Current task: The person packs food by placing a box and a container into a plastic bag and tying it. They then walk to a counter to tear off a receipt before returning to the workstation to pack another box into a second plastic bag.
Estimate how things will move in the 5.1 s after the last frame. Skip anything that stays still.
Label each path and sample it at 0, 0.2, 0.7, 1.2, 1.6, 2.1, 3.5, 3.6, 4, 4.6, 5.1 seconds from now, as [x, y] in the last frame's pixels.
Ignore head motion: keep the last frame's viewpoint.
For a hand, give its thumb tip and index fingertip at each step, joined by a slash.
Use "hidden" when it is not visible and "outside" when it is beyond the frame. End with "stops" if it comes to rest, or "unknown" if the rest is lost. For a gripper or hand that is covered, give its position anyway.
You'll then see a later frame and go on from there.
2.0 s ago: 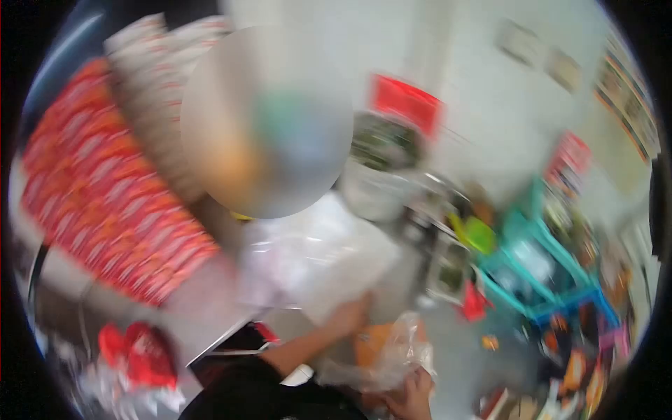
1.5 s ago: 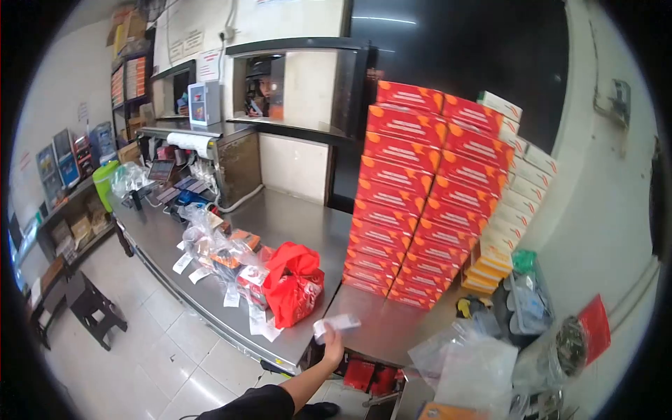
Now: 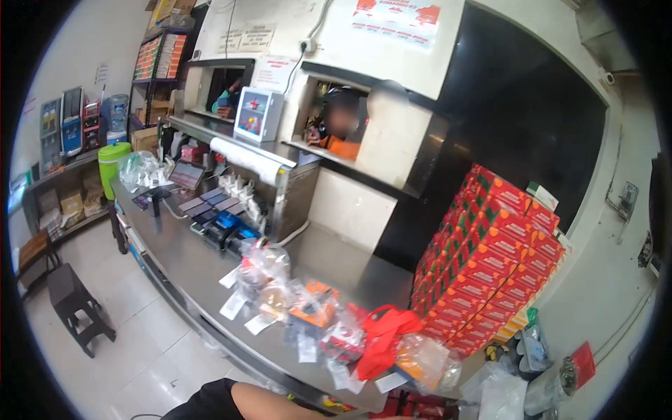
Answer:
white printed receipt with bold header: [269, 171] [269, 171] [269, 171] [269, 171] [269, 171] [260, 166] [288, 153] [290, 152] [279, 102] hidden hidden
left hand: outside/[296, 419] [98, 330]/[119, 315] [70, 224]/[84, 236] [160, 166]/[166, 171] [218, 168]/[222, 173] [228, 173]/[230, 178] unknown
right hand: [380, 403]/[399, 391] [295, 402]/[307, 391] [196, 357]/[197, 353] [202, 231]/[205, 228] [264, 178]/[273, 174] [263, 171]/[268, 161] unknown

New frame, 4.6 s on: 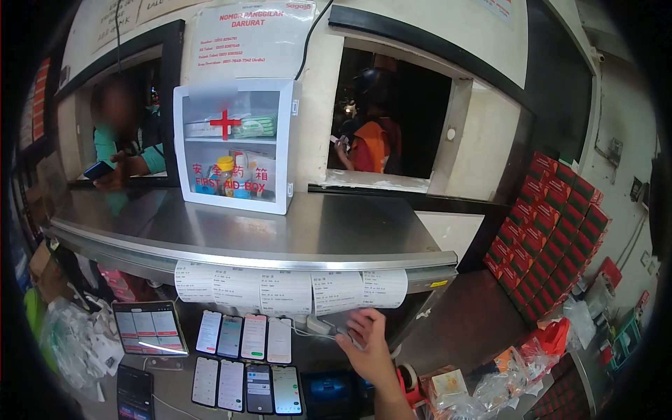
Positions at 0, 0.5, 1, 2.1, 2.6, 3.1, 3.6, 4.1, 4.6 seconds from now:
white printed receipt: [337, 291] [340, 302] [314, 374] [133, 217] hidden hidden hidden hidden hidden
left hand: outside outside [279, 355]/[284, 357] [120, 220]/[117, 211] [119, 242]/[108, 232] unknown
right hand: [341, 336]/[360, 314] [338, 322]/[347, 301] [327, 402]/[328, 381] outside/[322, 419] outside unknown

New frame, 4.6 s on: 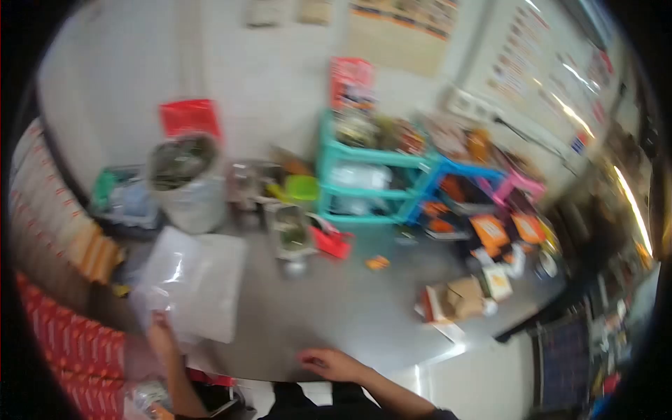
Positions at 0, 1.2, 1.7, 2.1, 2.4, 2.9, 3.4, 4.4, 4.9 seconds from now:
clear plastic bag: [168, 283] [437, 332] [438, 356] [412, 347] [413, 342] [410, 362] [428, 343] [302, 318] hidden
left hand: [167, 318]/[162, 316] [416, 374]/[414, 370] [423, 386]/[414, 371] [388, 368]/[386, 366] [404, 367]/[399, 369] [375, 373]/[363, 361] [345, 380]/[311, 364] [261, 348]/[259, 332] unknown
right hand: [307, 367]/[300, 357] [437, 342]/[436, 338] [443, 359]/[439, 356] [437, 345]/[435, 341] [414, 361]/[411, 362] [426, 352]/[424, 349] [471, 323]/[474, 315] [363, 221]/[358, 211] unknown

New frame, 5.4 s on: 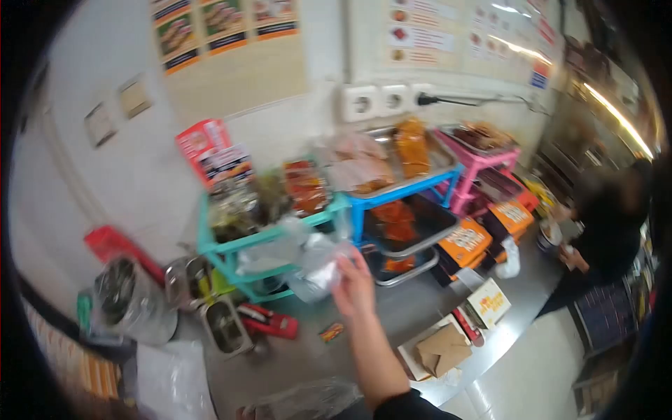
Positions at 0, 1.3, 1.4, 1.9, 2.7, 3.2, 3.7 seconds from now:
brown paper food parcel: [443, 350] [348, 380] [335, 380] [336, 373] [336, 373] [336, 373] outside
white 'joy in every bite' food box: [430, 352] [430, 352] [430, 352] [420, 347] outside outside outside
long printed order slip: [449, 375] [449, 375] [449, 375] [425, 377] [392, 360] stops

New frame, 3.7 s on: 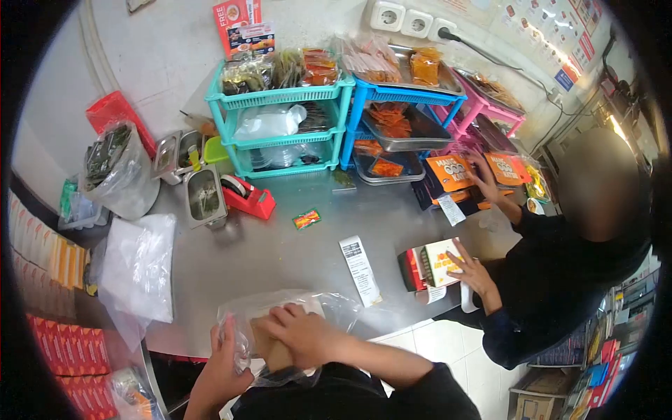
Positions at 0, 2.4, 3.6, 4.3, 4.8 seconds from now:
clear plastic bag: [284, 331] [196, 338] [166, 304] [176, 318] [161, 320]
brown paper food parcel: [275, 341] [215, 347] [164, 304] [171, 308] [157, 307]
white 'joy in every bite' food box: [294, 320] [208, 309] [157, 296] [162, 300] [151, 301]
left hand: [245, 371]/[227, 319] [152, 345]/[176, 335] [178, 311]/[173, 292] [182, 324]/[177, 315] [164, 332]/[162, 322]
right hand: [295, 357]/[262, 320] [282, 330]/[274, 320] [200, 209]/[199, 210] [158, 214]/[154, 207] [174, 315]/[171, 312]

